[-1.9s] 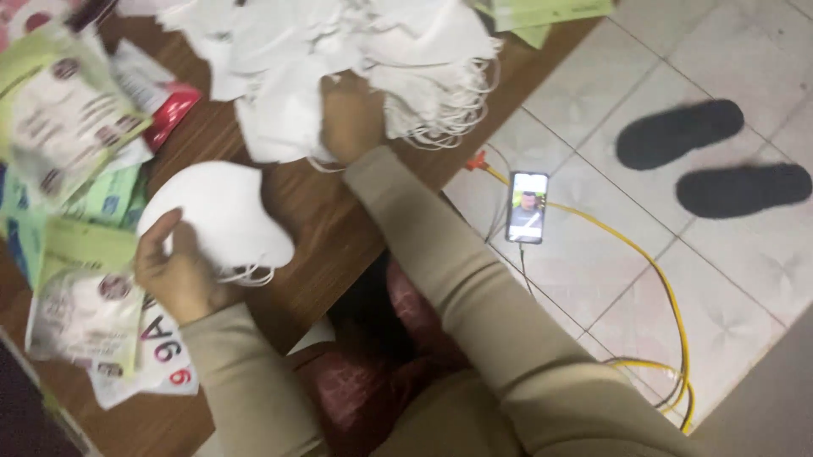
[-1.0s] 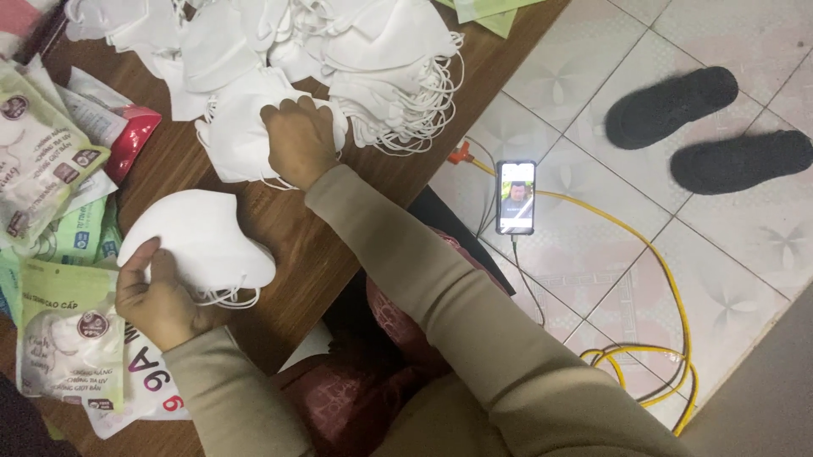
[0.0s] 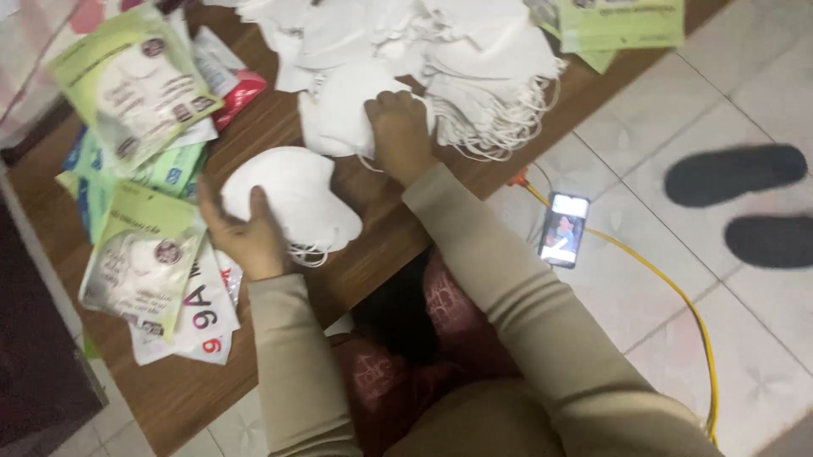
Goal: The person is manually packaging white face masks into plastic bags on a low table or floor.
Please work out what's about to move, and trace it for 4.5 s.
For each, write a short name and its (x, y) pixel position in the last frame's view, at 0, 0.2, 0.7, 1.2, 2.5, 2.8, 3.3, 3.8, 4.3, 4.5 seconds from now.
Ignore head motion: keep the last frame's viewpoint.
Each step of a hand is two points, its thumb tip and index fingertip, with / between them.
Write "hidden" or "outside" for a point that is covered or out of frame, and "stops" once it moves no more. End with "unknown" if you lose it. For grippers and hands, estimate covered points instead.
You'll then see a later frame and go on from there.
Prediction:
stack of white face masks: (290, 201) (299, 202) (302, 202) (289, 203) (285, 190) (295, 200) (298, 206) (297, 207) (288, 225) (279, 194)
white face mask: (356, 112) (356, 105) (305, 120) (290, 197) hidden hidden hidden hidden hidden hidden
white face mask: hidden hidden hidden (371, 106) (286, 183) hidden hidden hidden hidden hidden
white face mask: hidden hidden hidden hidden (374, 111) (358, 107) (345, 105) (300, 199) hidden hidden
left hand: (257, 185)/(208, 176) (264, 193)/(257, 182) (249, 176)/(262, 174) (247, 195)/(217, 182) (252, 185)/(254, 183) (254, 188)/(231, 173) (262, 195)/(256, 177) (256, 195)/(241, 183) (266, 211)/(266, 207) (229, 187)/(252, 206)
right hand: (372, 136)/(367, 113) (383, 129)/(377, 114) (333, 149)/(331, 145) (341, 159)/(336, 148) (301, 221)/(305, 214) (357, 109)/(370, 75) (370, 85)/(370, 79) (320, 158)/(306, 142) (290, 206)/(281, 181) (307, 215)/(305, 178)

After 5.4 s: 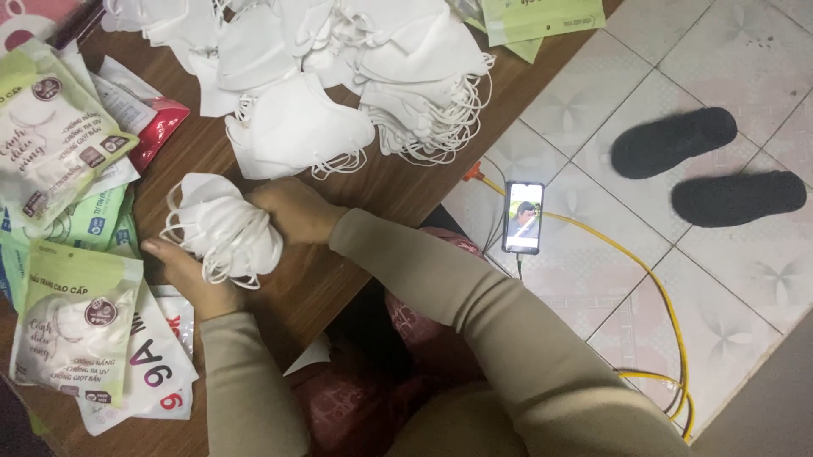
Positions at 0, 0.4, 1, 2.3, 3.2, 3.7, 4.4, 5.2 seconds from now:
stack of white face masks: (226, 228) (227, 213) (236, 239) (195, 231) stops
left hand: (147, 225)/(200, 217) (152, 210)/(192, 207) (248, 227)/(211, 231) (157, 220)/(192, 209) (155, 223)/(189, 213) stops
right hand: (253, 234)/(264, 223) (242, 237)/(244, 210) (251, 258)/(245, 215) (225, 207)/(214, 201) (237, 207)/(209, 187) (235, 199)/(211, 167) (216, 210)/(205, 175) (224, 190)/(206, 159)

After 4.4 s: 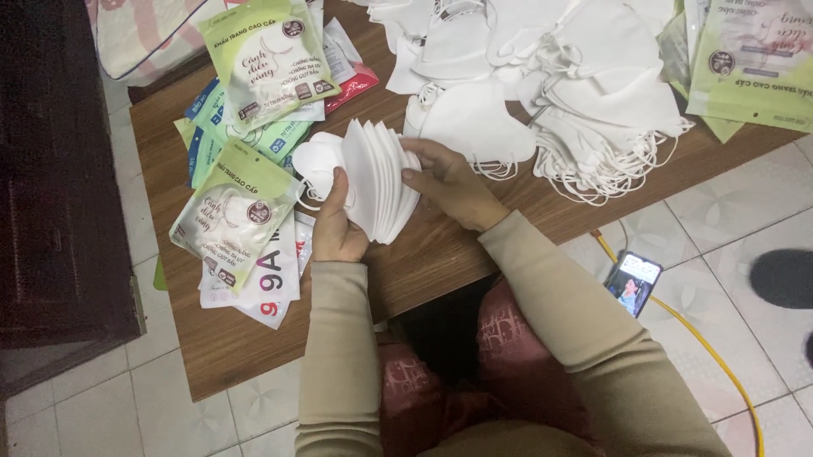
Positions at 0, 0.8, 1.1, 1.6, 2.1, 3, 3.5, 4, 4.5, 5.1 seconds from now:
stack of white face masks: (365, 178) (366, 178) (365, 179) (366, 179) (366, 180) (368, 179) (368, 181) (379, 168) (408, 104) (278, 157)
white face mask: hidden hidden hidden hidden hidden hidden hidden hidden (462, 202) (419, 179)
left hand: (340, 161)/(362, 162) (339, 161)/(360, 161) (342, 160)/(362, 160) (343, 163)/(363, 161) (343, 161)/(363, 160) (346, 161)/(364, 160) (347, 161)/(365, 162) (380, 179)/(363, 163) (423, 158)/(403, 130) (319, 172)/(297, 176)
right hand: (400, 170)/(397, 139) (413, 156)/(404, 126) (410, 157)/(400, 137) (407, 161)/(397, 141) (409, 160)/(399, 132) (405, 162)/(397, 134) (405, 158)/(398, 131) (427, 160)/(417, 122) (450, 128)/(461, 96) (429, 199)/(431, 165)

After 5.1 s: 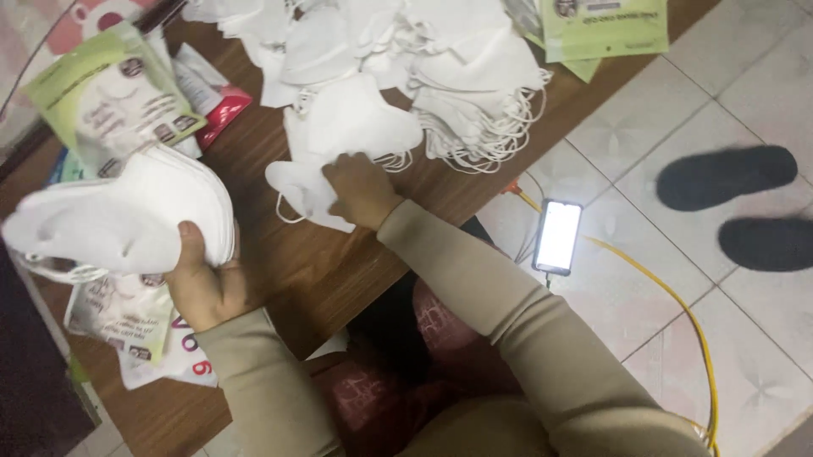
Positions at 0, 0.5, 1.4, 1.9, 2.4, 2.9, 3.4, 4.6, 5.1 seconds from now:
stack of white face masks: (133, 216) (125, 215) (136, 209) (156, 206) (152, 208) (138, 205) (414, 119) (674, 298) (667, 299)
green plastic mask bag: (606, 23) (606, 23) (606, 23) (560, 45) (521, 63) (274, 249) (288, 232) (274, 288) (271, 287)
white face mask: (309, 193) (306, 190) (332, 137) stops
left hand: (185, 219)/(169, 227) (170, 220)/(185, 220) (185, 221)/(177, 214) (190, 221)/(177, 219) (180, 220)/(165, 220) (208, 199)/(198, 201) (370, 276)/(342, 240) (328, 258)/(336, 237) (328, 259)/(334, 242)
right hand: (330, 208)/(322, 173) (339, 208)/(333, 167) (513, 55)/(515, 36) unknown

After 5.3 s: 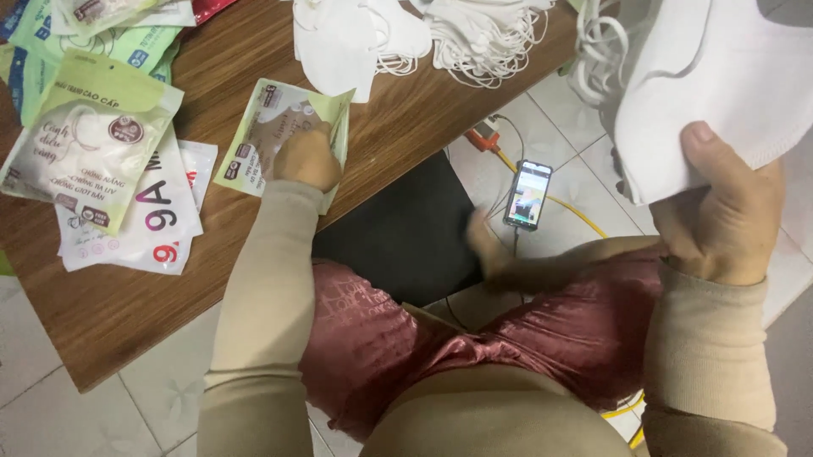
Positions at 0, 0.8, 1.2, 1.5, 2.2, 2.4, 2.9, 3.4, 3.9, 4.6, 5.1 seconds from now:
stack of white face masks: (711, 95) (338, 127) (339, 154) (329, 123) (314, 98) (305, 79) (87, 117) hidden hidden hidden hidden
green plastic mask bag: (285, 140) (304, 178) (219, 137) (225, 97) (323, 89) (312, 90) (116, 125) (98, 138) (83, 150) stops
white face mask: (338, 46) (338, 46) (338, 46) (338, 46) (338, 46) (338, 46) (341, 56) (316, 74) (285, 57) (294, 117) (294, 110)
white face mask: hidden hidden hidden hidden hidden hidden hidden (384, 30) (384, 30) (354, 29) (351, 27)
left hand: (323, 162)/(330, 144) (299, 122)/(297, 119) (282, 119)/(270, 98) (310, 102)/(306, 78) (392, 148)/(402, 120) (244, 92)/(205, 83) (128, 141)/(70, 125) unknown
right hand: (685, 132)/(710, 62) (368, 138)/(369, 117) (361, 156)/(350, 126) (340, 135)/(336, 121) (304, 143)/(307, 137) (297, 147)/(295, 137) (360, 72)/(355, 59) (348, 114)/(341, 118) (295, 120)/(292, 103) (376, 82)/(362, 66) (361, 53)/(376, 7)

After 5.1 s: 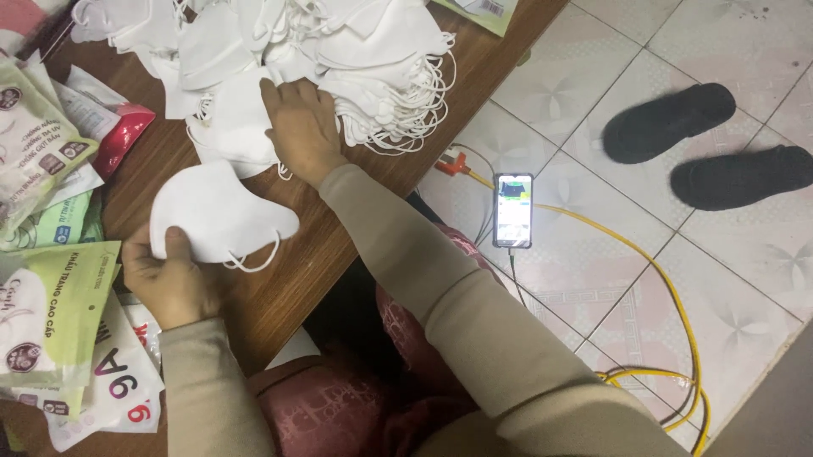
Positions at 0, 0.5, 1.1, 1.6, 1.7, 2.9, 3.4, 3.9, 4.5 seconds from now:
white face mask: (221, 213) (229, 232) hidden hidden hidden hidden hidden hidden hidden
white face mask: (248, 117) (216, 134) (231, 215) (235, 220) (235, 222) hidden hidden hidden hidden
white face mask: hidden hidden (265, 119) (252, 115) (253, 118) (238, 229) (239, 227) hidden hidden
white face mask: hidden hidden hidden hidden hidden (250, 121) (226, 114) (216, 223) (237, 229)
left hand: (174, 231)/(158, 228) (176, 223)/(174, 213) (178, 217)/(164, 209) (178, 224)/(170, 212) (178, 224)/(170, 215) (183, 230)/(174, 219) (171, 223)/(176, 218) (129, 223)/(150, 207) (170, 229)/(173, 227)
right hand: (271, 134)/(267, 87) (243, 111)/(243, 104) (247, 179)/(248, 172) (301, 138)/(293, 111) (305, 140)/(289, 119) (300, 157)/(284, 128) (279, 135)/(264, 128) (238, 222)/(238, 216) (296, 153)/(269, 137)

